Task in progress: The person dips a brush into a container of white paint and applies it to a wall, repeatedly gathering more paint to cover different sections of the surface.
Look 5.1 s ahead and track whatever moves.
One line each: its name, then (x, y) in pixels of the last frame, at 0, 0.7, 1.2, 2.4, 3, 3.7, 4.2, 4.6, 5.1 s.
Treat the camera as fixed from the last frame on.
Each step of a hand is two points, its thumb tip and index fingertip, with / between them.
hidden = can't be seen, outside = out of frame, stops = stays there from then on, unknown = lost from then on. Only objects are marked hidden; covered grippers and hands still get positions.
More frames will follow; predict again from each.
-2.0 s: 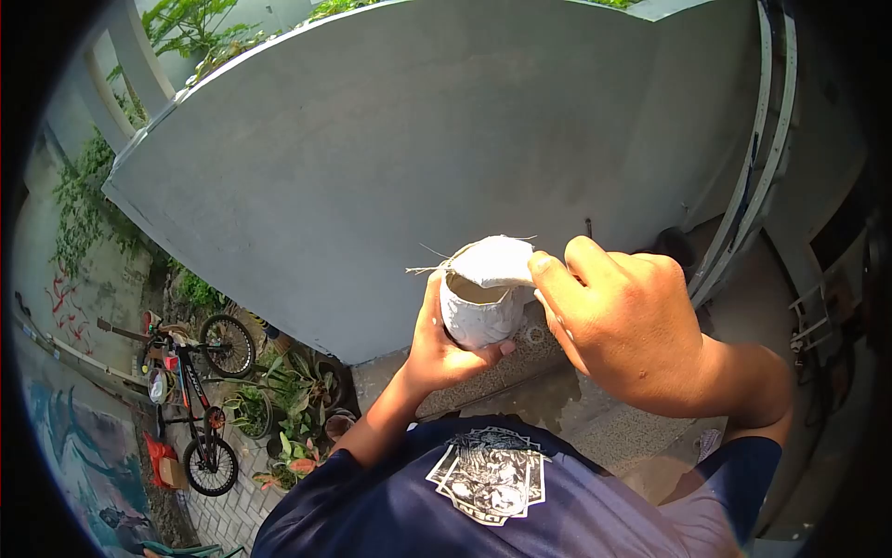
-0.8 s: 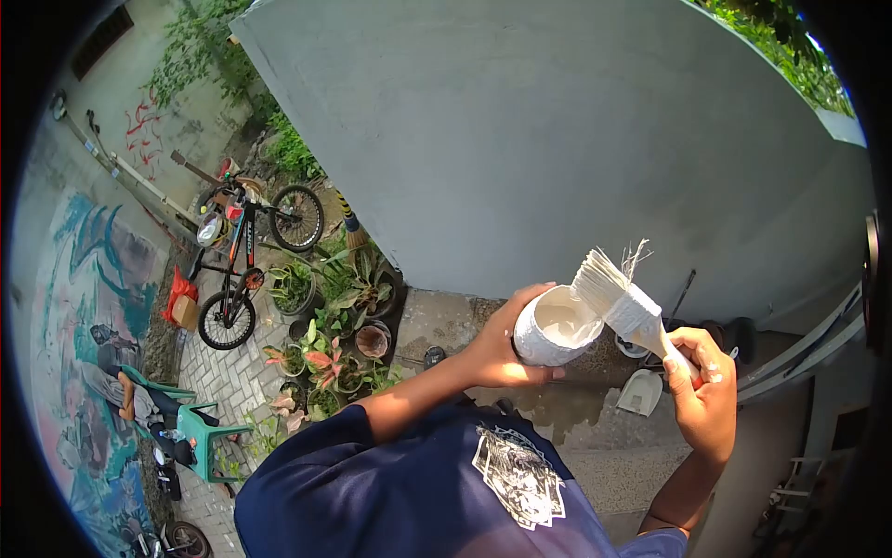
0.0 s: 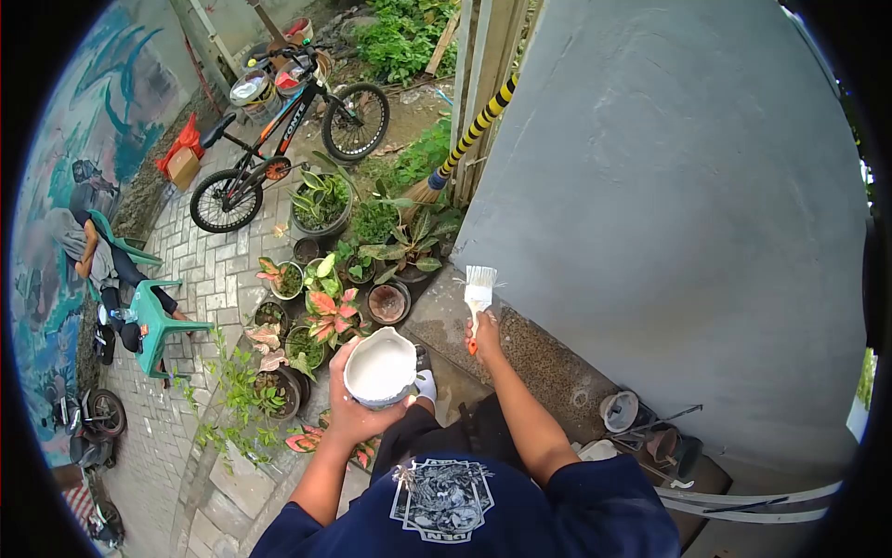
white paint container: (381, 370) (335, 320) (344, 319) (346, 329) (334, 333) (348, 329) (346, 341) stops
paintbrush with orange-tipped handle: (477, 303) (458, 246) (462, 249) (463, 254) (464, 257) (469, 249) (454, 256) (449, 261) (476, 251)
left hand: (411, 401)/(358, 341) (372, 330)/(342, 304) (377, 322)/(349, 304) (372, 326)/(342, 322) (386, 324)/(350, 309) (394, 318)/(356, 310) (390, 332)/(353, 327) (384, 340)/(347, 336) (380, 337)/(344, 337)
right hand: (477, 313)/(475, 310) (457, 251)/(455, 251) (463, 251)/(461, 252) (465, 252)/(460, 259) (465, 256)/(459, 261) (469, 254)/(463, 263) (454, 255)/(447, 263) (453, 258)/(447, 264) (476, 253)/(468, 262)

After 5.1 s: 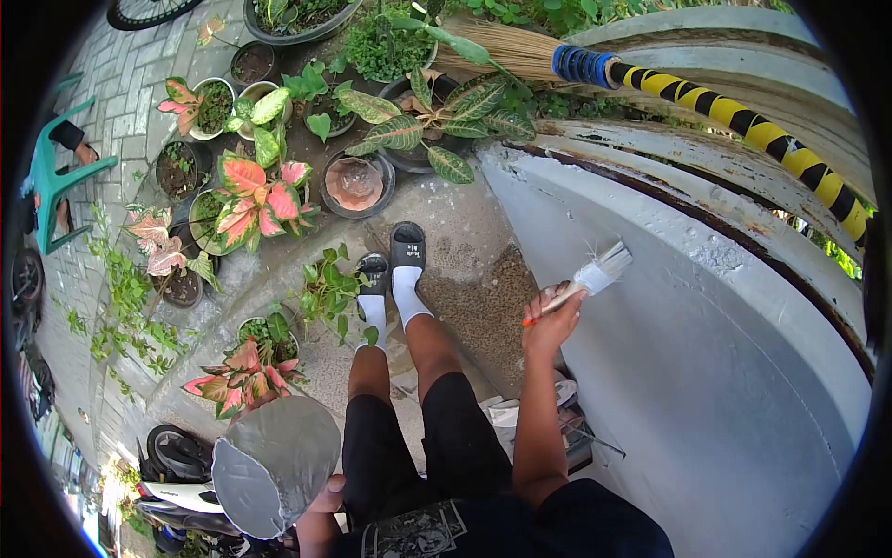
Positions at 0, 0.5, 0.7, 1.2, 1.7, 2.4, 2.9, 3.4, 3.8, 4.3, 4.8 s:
white paint container: (276, 466) (272, 452) (267, 456) (273, 461) (258, 458) (242, 472) (231, 483) (210, 557) outside outside hidden
paintbrush with orange-tipped handle: (585, 283) (511, 201) (493, 194) (567, 266) (497, 208) (621, 313) (525, 210) (761, 512) (687, 328) (682, 356) (713, 376)
left hand: (352, 458)/(268, 402) (335, 448)/(264, 400) (310, 378)/(248, 334) (322, 468)/(258, 420) (313, 459)/(254, 415) (301, 485)/(232, 424) (294, 498)/(234, 437) outside/(187, 531) outside outside unknown
right hand: (587, 289)/(559, 290) (516, 200)/(495, 207) (501, 192)/(483, 203) (573, 272)/(545, 271) (509, 204)/(493, 216) (617, 318)/(591, 311) (529, 209)/(515, 219) (753, 523)/(729, 522) (685, 329)/(653, 331) (685, 356)/(667, 366) (704, 384)/(680, 381)

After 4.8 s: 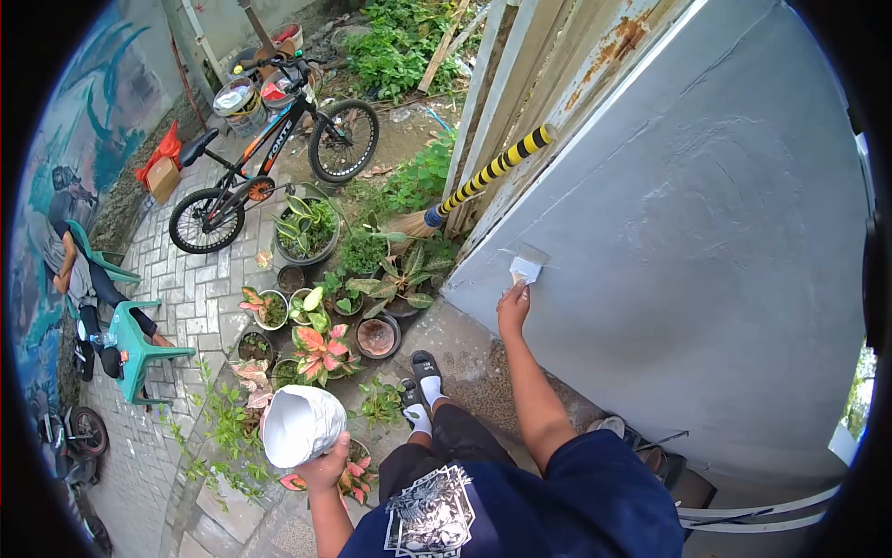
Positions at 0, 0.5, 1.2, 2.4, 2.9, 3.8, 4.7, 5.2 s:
white paint container: (302, 425) (318, 453) (409, 467) outside outside outside outside (432, 504)
paintbrush with orange-tipped handle: (523, 275) (523, 294) (505, 365) outside outside outside (665, 548) (513, 385)
left hand: (343, 437)/(294, 414) (362, 467)/(301, 436) (439, 484)/(394, 451) outside outside outside outside (458, 514)/(414, 498)
right hand: (519, 281)/(508, 289) (529, 293)/(515, 303) (501, 373)/(494, 380) outside outside outside outside (515, 393)/(507, 392)

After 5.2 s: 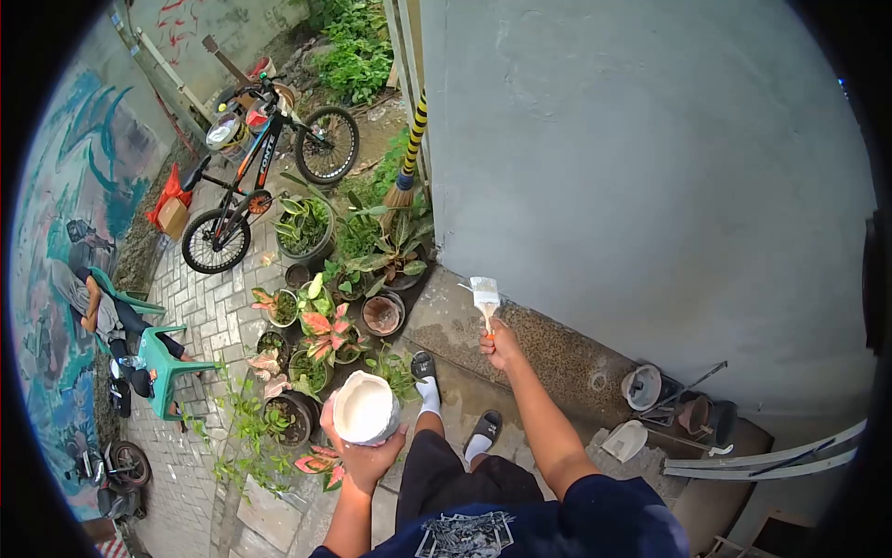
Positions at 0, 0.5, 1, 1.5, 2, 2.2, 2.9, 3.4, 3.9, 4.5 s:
white paint container: (365, 409) (311, 333) (312, 353) (316, 355) (314, 345) (306, 334) (312, 349) (305, 359) (309, 358) (297, 353)
paintbrush with orange-tipped handle: (486, 307) (455, 254) (480, 195) (466, 232) (469, 219) (504, 179) (480, 207) (455, 244) (465, 187) (451, 236)
left hand: (404, 430)/(341, 396) (341, 334)/(332, 324) (337, 355)/(321, 347) (343, 357)/(325, 350) (341, 348)/(312, 339) (329, 341)/(288, 324) (333, 358)/(289, 339) (333, 367)/(283, 351) (334, 364)/(296, 349) (325, 352)/(291, 345)
right hand: (491, 315)/(483, 317) (456, 257)/(452, 260) (480, 212)/(474, 212) (467, 240)/(459, 247) (476, 227)/(470, 233) (508, 198)/(498, 206) (473, 215)/(464, 225) (455, 247)/(450, 257) (456, 200)/(444, 209) (455, 238)/(447, 250)

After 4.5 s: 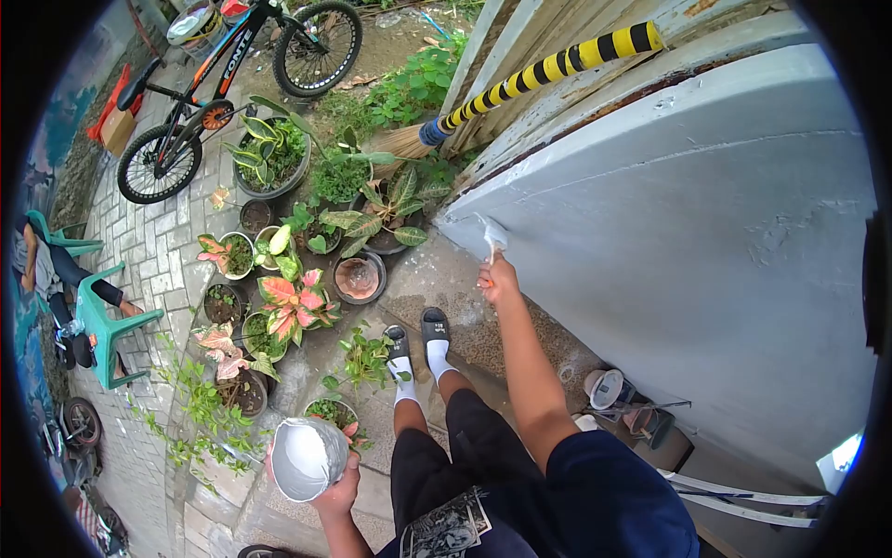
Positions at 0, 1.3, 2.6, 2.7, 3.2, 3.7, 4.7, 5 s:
white paint container: (309, 458) (322, 460) (323, 450) (325, 451) (320, 443) (351, 422) (348, 452) (347, 455)
paintbrush with orange-tipped handle: (495, 241) (535, 250) (501, 261) (526, 257) (542, 254) (518, 270) (485, 250) (492, 254)
left hand: (353, 459)/(292, 438) (372, 459)/(329, 430) (363, 454)/(316, 424) (369, 457)/(325, 424) (365, 446)/(301, 418) (354, 420)/(297, 391) (410, 456)/(359, 424) (407, 458)/(358, 429)
right hand: (500, 246)/(487, 260) (541, 260)/(530, 272) (506, 261)/(496, 274) (532, 262)/(520, 274) (537, 262)/(521, 275) (519, 277)/(508, 292) (484, 254)/(473, 269) (496, 258)/(486, 272)

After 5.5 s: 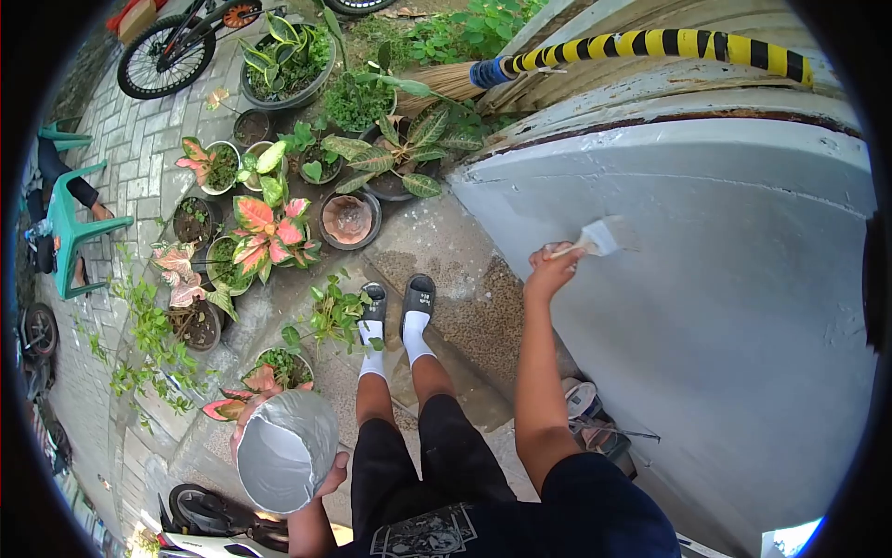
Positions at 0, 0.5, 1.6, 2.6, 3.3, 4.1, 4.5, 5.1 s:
white paint container: (287, 451) (299, 442) (272, 415) (263, 391) (271, 408) (260, 427) (288, 437) (270, 454)
paintbrush with orange-tipped handle: (591, 241) (498, 224) (488, 215) (533, 230) (649, 285) (520, 227) (524, 225) (732, 315)
left hand: (341, 440)/(287, 394) (331, 413)/(284, 374) (325, 412)/(268, 364) (321, 393)/(268, 339) (326, 414)/(273, 359) (319, 431)/(272, 378) (335, 439)/(274, 380) (349, 482)/(272, 433)
right hand: (587, 250)/(559, 250) (505, 225)/(492, 237) (495, 219)/(484, 233) (526, 237)/(508, 251) (648, 307)/(622, 312) (513, 235)/(502, 248) (528, 230)/(518, 240) (721, 322)/(691, 313)

